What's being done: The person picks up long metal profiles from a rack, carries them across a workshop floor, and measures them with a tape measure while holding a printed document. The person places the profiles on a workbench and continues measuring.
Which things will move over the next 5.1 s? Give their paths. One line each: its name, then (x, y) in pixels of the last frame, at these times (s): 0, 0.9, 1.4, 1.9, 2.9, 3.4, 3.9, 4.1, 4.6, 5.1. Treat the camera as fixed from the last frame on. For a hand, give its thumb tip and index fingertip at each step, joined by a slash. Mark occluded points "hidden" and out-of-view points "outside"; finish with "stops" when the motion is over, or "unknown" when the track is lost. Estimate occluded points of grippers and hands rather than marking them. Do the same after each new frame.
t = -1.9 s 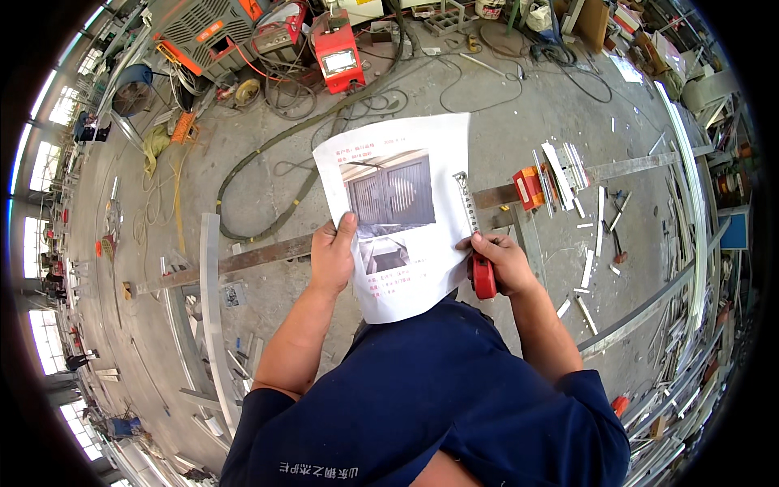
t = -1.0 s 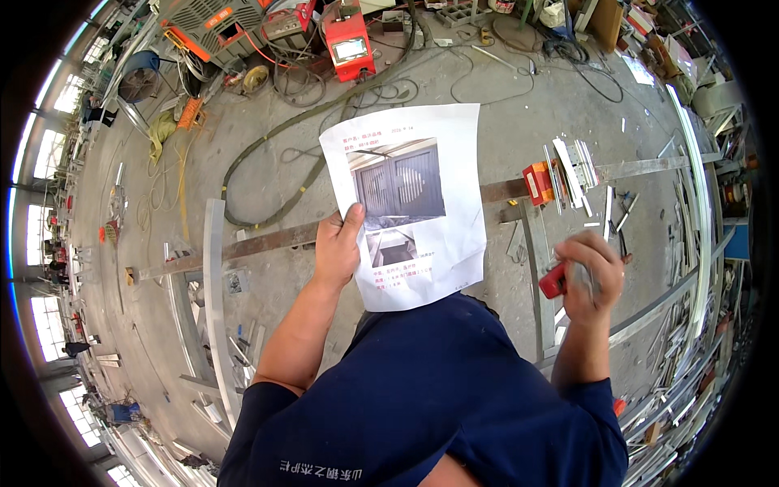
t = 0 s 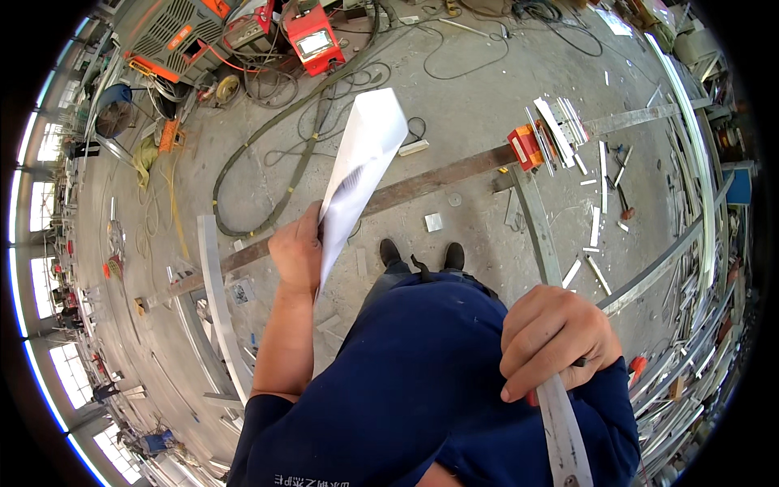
printed paper sheet: (357, 170) (358, 188) (357, 189) (367, 187) (358, 229) (421, 192) (424, 246) (399, 294) (372, 325) (371, 335)
red tape measure: (533, 394) (521, 336) (559, 305) (559, 296) (545, 294) (536, 336) (531, 331) (535, 327) (551, 310) hidden
left hand: (321, 224)/(318, 207) (302, 207)/(311, 207) (297, 201)/(314, 207) (300, 200)/(318, 208) (314, 224)/(329, 228) (370, 184)/(377, 181) (396, 232)/(389, 220) (378, 276)/(370, 265) (350, 321)/(347, 323) (356, 337)/(357, 337)
right hand: (543, 397)/(511, 388) (506, 319)/(503, 311) (538, 287)/(540, 289) (544, 277)/(545, 285) (531, 280)/(534, 281) (524, 321)/(528, 310) (523, 320)/(518, 318) (526, 319)/(522, 315) (527, 303)/(525, 304) (528, 270)/(530, 269)

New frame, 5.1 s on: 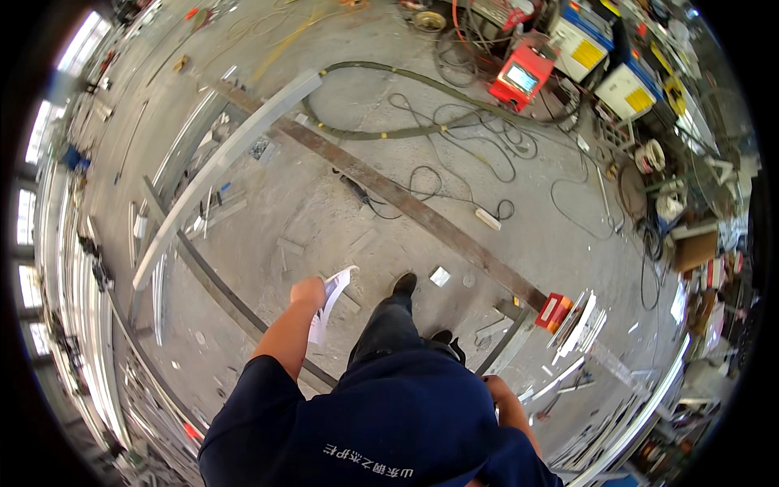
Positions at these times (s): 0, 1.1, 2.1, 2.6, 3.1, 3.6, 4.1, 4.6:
printed paper sheet: (330, 302) (301, 355) (196, 208) (194, 153) (229, 144) (238, 146) (231, 146) (226, 148)
red tape measure: hidden (479, 308) (342, 135) (285, 101) (291, 97) (280, 67) (277, 73) (274, 79)
long silver metal profile: (209, 168) (209, 168) (209, 168) (217, 165) (226, 167) (247, 157) stops
left hand: (319, 291)/(318, 291) (283, 363)/(284, 365) (184, 210)/(188, 212) (184, 163)/(192, 157) (217, 156)/(218, 160) (222, 156)/(226, 163) stops
right hand: (474, 385)/(474, 385) (437, 305)/(443, 305) (325, 135)/(334, 130) (289, 105)/(286, 90) (303, 97)/(297, 93) (282, 72)/(276, 77) (267, 73)/(263, 80) (264, 82)/(258, 81)

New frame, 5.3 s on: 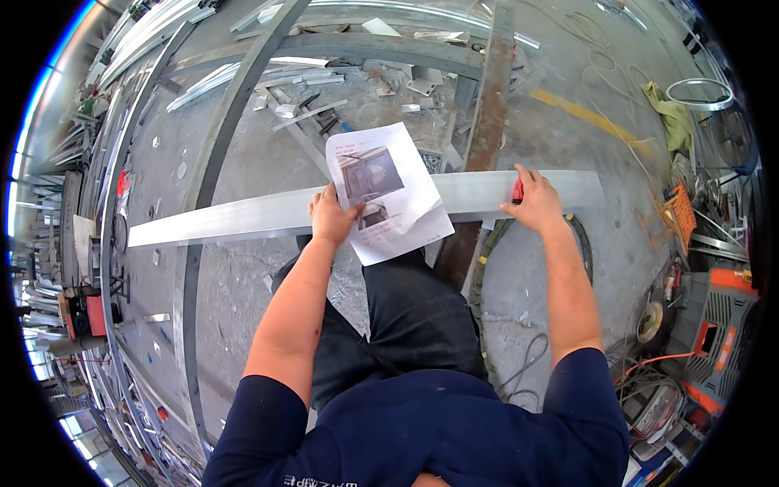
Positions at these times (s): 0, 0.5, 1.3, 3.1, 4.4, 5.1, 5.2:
printed paper sheet: (386, 192) (384, 193) (327, 262) (326, 264) (327, 256) (262, 248) (260, 266)
long silver metal profile: (365, 205) (370, 204) (294, 245) stops
small marker pen: hidden hidden hidden (587, 408) (392, 266) (380, 262) hidden
left hand: (359, 204)/(340, 187) (348, 199)/(344, 192) (305, 275)/(306, 270) (305, 274)/(307, 267) (314, 282)/(312, 270) (287, 285)/(293, 272) (295, 280)/(304, 273)
right hand: (507, 206)/(521, 167) (513, 196)/(533, 172) (511, 213)/(539, 172) (602, 438)/(597, 422) (378, 266)/(381, 257) (373, 257)/(377, 267) (349, 281)/(356, 283)

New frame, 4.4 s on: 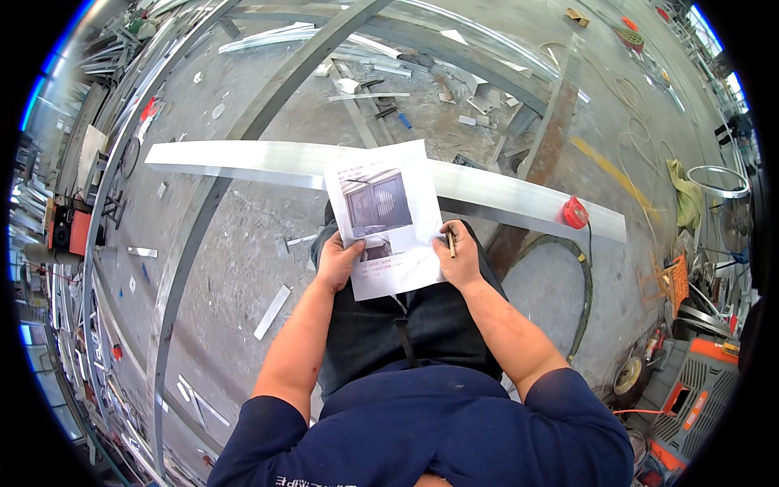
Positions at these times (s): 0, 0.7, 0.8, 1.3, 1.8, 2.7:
printed paper sheet: (387, 219) (324, 191) (319, 207) (368, 183) (386, 194) (399, 205)
left hand: (363, 242)/(364, 230) (338, 236)/(348, 225) (354, 232)/(365, 227) (360, 223)/(361, 216) (373, 231)/(377, 228) (373, 229)/(375, 223)
right hand: (437, 241)/(443, 233) (436, 231)/(434, 243) (408, 247)/(411, 253) (473, 328)/(491, 293) (493, 383)/(497, 378) (498, 389)/(503, 380)

